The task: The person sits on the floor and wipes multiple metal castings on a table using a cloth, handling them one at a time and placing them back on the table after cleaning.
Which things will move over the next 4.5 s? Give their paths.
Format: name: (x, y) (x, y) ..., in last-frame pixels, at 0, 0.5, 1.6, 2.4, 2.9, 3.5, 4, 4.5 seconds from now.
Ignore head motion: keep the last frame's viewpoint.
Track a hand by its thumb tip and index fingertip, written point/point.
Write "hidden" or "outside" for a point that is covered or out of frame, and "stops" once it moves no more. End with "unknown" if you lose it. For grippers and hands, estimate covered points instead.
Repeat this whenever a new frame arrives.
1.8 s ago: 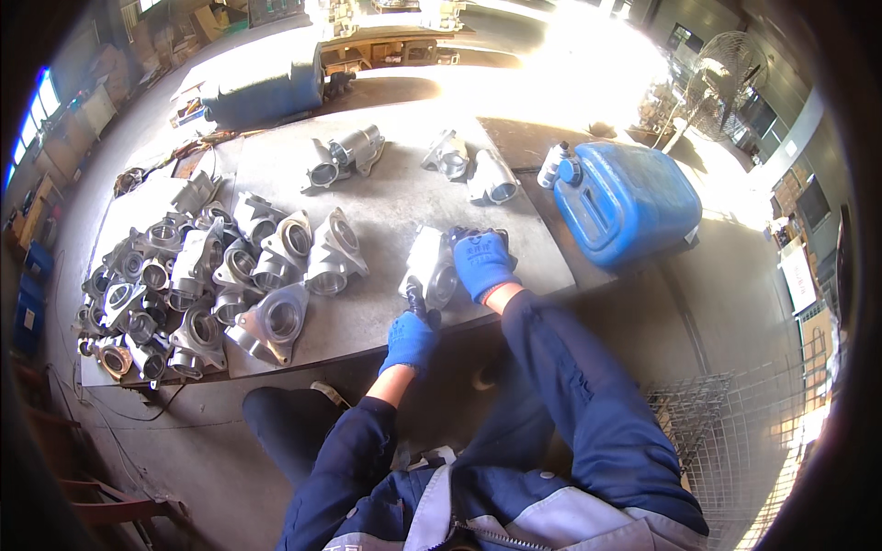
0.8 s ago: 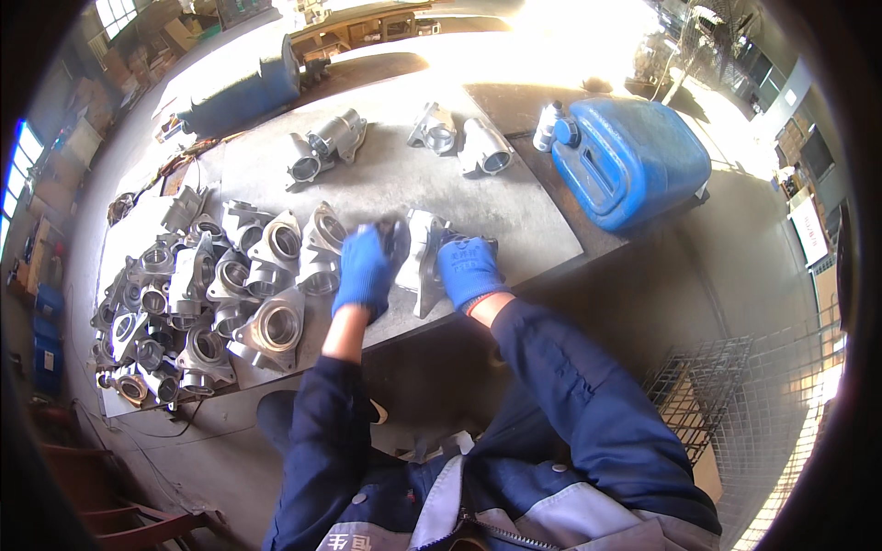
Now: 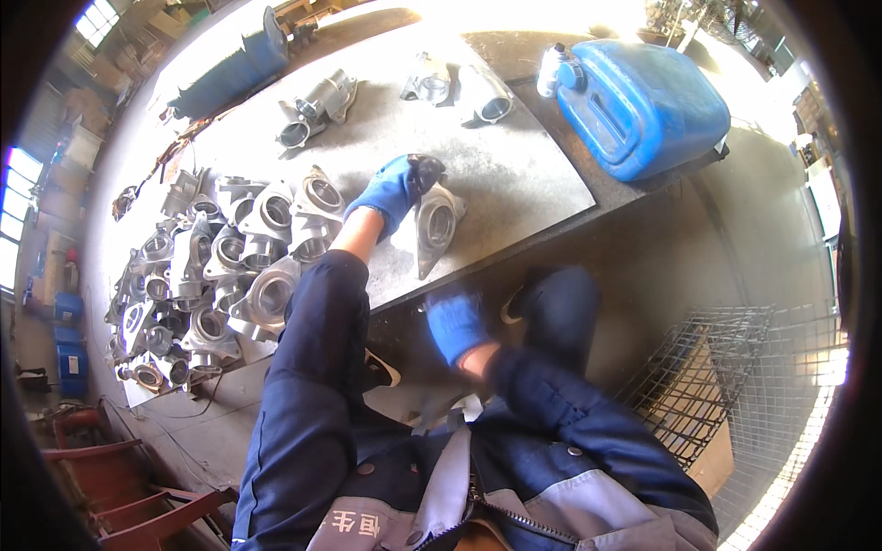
silver flanged metal casting: (433, 225) (428, 211) (410, 223) (407, 223) (398, 218) (411, 183) stops
small dark hand tool: (425, 306) hidden (460, 207) (459, 207) (469, 285) (462, 156) (442, 182) (422, 231)
left hand: (435, 172)/(436, 170) (429, 261)/(420, 255) (397, 189)/(399, 191) (395, 187)/(397, 187) (383, 184)/(384, 175) (397, 130)/(404, 153) stops
right hand: (440, 308)/(441, 305) (432, 225)/(435, 221) (438, 217)/(439, 205) (432, 215)/(436, 203) (439, 263)/(440, 265) (452, 162)/(452, 161) (442, 184)/(444, 185) (420, 236)/(421, 230)

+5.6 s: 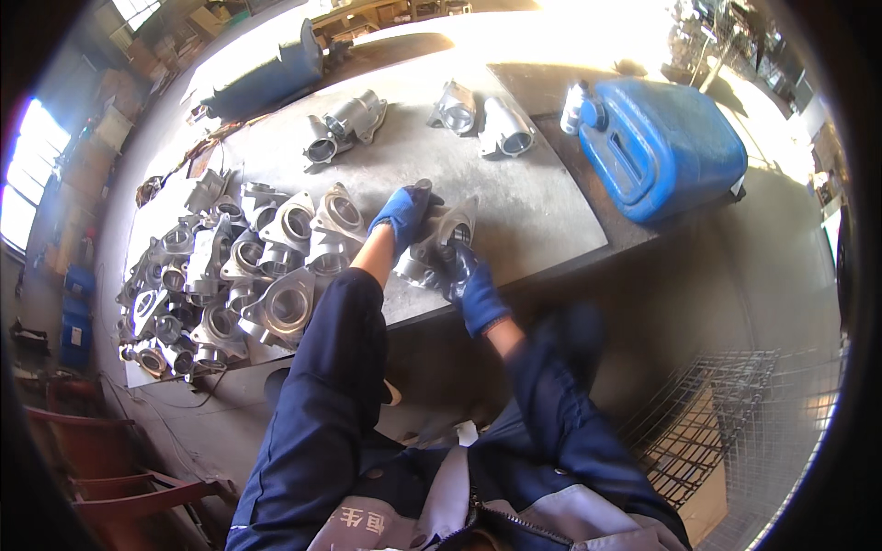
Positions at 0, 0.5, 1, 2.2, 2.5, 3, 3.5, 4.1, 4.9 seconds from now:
silver flanged metal casting: (438, 245) (447, 248) (454, 243) (450, 243) (367, 197) (226, 215) (230, 221) stops
silver flanged metal casting: (321, 141) (321, 141) (321, 141) (321, 141) (321, 141) (321, 141) (321, 141) (321, 141) (454, 237)
small dark hand tool: (458, 275) (485, 216) (490, 259) (487, 286) (512, 323) (526, 322) (523, 319) (530, 312) (524, 310)
left hand: (425, 185)/(440, 205) (415, 264)/(417, 226) (428, 268)/(424, 229) (419, 266)/(419, 239) (344, 219)/(335, 195) (210, 237)/(204, 232) (216, 250)/(208, 231) (333, 112)/(317, 104) (445, 262)/(454, 208)
right hand: (433, 264)/(436, 248) (465, 240)/(459, 229) (478, 265)/(476, 261) (482, 298)/(483, 296) (499, 304)/(494, 307) (507, 297)/(496, 302) (502, 300)/(490, 306) (518, 308)/(502, 314) (518, 292)/(510, 297)

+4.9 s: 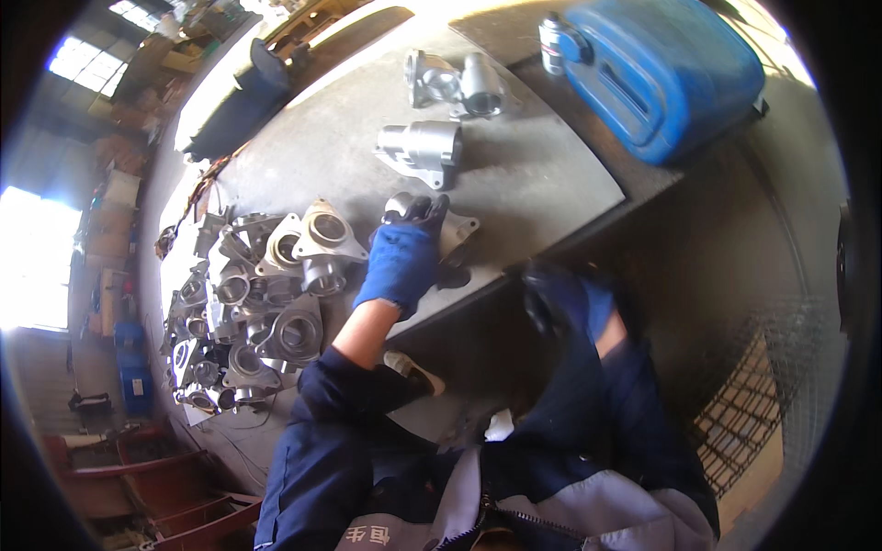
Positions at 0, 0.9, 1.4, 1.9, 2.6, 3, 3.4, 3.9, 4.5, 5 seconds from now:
silver flanged metal casting: (436, 237) (437, 270) (438, 267) (441, 267) (438, 271) (438, 269) (419, 285) (446, 240) (450, 234) (418, 251)
small dark hand tool: (540, 296) (473, 308) (483, 253) (479, 306) (479, 260) (473, 303) (459, 292) (507, 231) (492, 226) (484, 278)
left hand: (444, 257)/(441, 197) (436, 291)/(453, 232) (434, 285)/(453, 231) (436, 284)/(452, 228) (437, 285)/(450, 230) (439, 285)/(451, 229) (425, 287)/(445, 239) (428, 235)/(425, 216) (434, 223)/(429, 222) (414, 235)/(420, 212)
right hand: (529, 277)/(522, 283) (473, 304)/(476, 303) (483, 256)/(490, 247) (476, 304)/(480, 299) (482, 269)/(486, 262) (472, 299)/(478, 292) (443, 287)/(450, 278) (483, 218)/(488, 222) (496, 228)/(498, 225) (461, 271)/(464, 272)

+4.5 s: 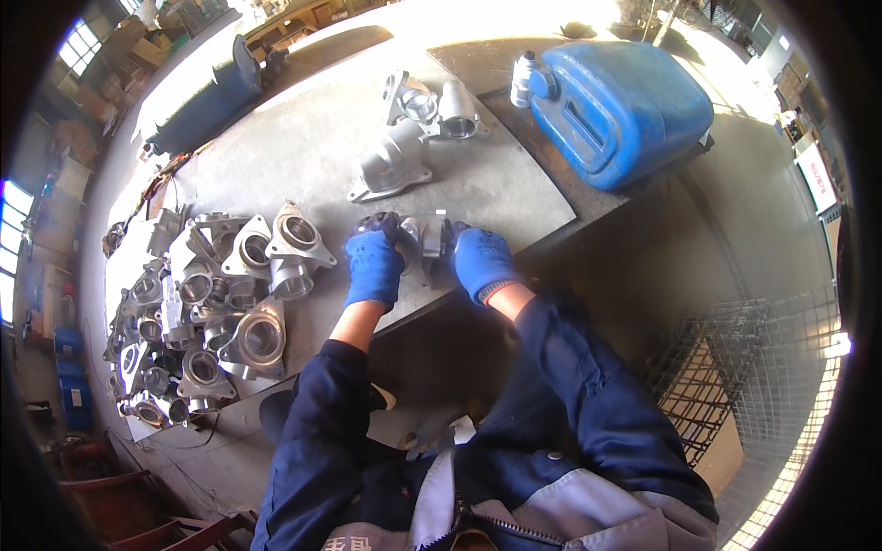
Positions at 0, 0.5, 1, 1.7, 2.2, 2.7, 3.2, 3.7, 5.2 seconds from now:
silver flanged metal casting: (420, 241) (387, 254) (414, 232) (418, 234) (398, 237) (408, 254) (418, 250) (420, 248) (407, 245)
small dark hand tool: (452, 238) (447, 284) (456, 229) (451, 242) (475, 321) (486, 308) (469, 261) (431, 332) (441, 243)
left hand: (399, 233)/(394, 232) (378, 245)/(384, 223) (401, 248)/(401, 201) (402, 250)/(404, 206) (393, 254)/(394, 222) (448, 282)/(441, 256) (406, 302)/(382, 259) (413, 312)/(390, 260) (414, 302)/(382, 264)
right hand: (456, 240)/(457, 238) (426, 278)/(428, 279) (453, 232)/(455, 225) (447, 242)/(453, 240) (455, 300)/(456, 299) (478, 305)/(485, 297) (463, 268)/(464, 268) (409, 316)/(414, 325) (432, 254)/(434, 245)

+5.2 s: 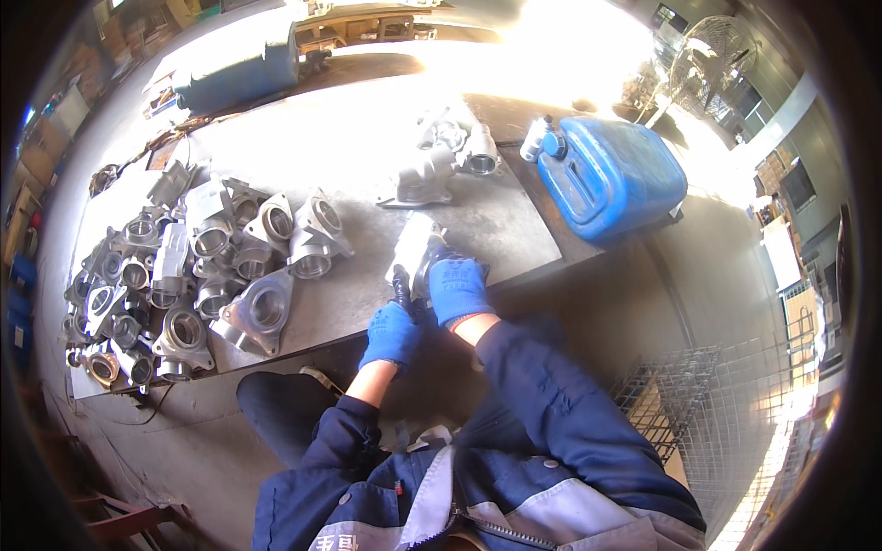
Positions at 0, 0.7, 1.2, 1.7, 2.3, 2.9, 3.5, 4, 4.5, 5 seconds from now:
silver flanged metal casting: (418, 252) (416, 271) (419, 269) (412, 265) (393, 254) (395, 257) (398, 239) (396, 226) (397, 224) (388, 227)
small dark hand tool: (448, 256) (436, 267) (397, 348) hidden hidden (433, 261) (439, 240) (438, 215) (405, 276) (371, 341)
left hand: (413, 305)/(391, 265) (433, 231)/(436, 227) (428, 229)/(433, 217) (377, 283)/(385, 286) (391, 219)/(388, 219) (395, 220)/(391, 221) (384, 198)/(385, 206) (391, 179)/(388, 190) (390, 175)/(384, 186) (383, 181)/(379, 189)
right hand: (438, 264)/(440, 257) (430, 280)/(431, 279) (405, 353)/(407, 354) (411, 270)/(403, 272) (416, 251)/(416, 249) (420, 267)/(420, 271) (430, 243)/(435, 240) (430, 224)/(428, 225) (416, 259)/(416, 261) (383, 327)/(386, 329)

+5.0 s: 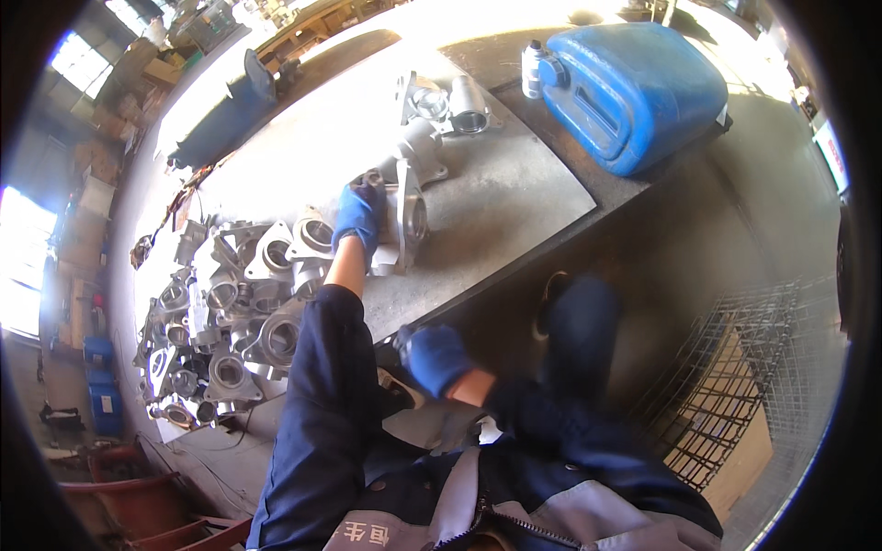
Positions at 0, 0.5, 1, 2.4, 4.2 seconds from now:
silver flanged metal casting: (400, 218) (422, 248) (422, 259) (436, 247) (421, 264)
small dark hand tool: (400, 344) (450, 276) (454, 218) (483, 251) (488, 259)
left hand: (378, 173)/(380, 180) (404, 187)/(420, 198) (399, 277)/(396, 235) (411, 272)/(410, 247) (387, 286)/(389, 255)
right hand: (409, 328)/(415, 328) (422, 273)/(429, 258) (436, 244)/(438, 236) (464, 257)/(466, 245) (480, 261)/(486, 263)

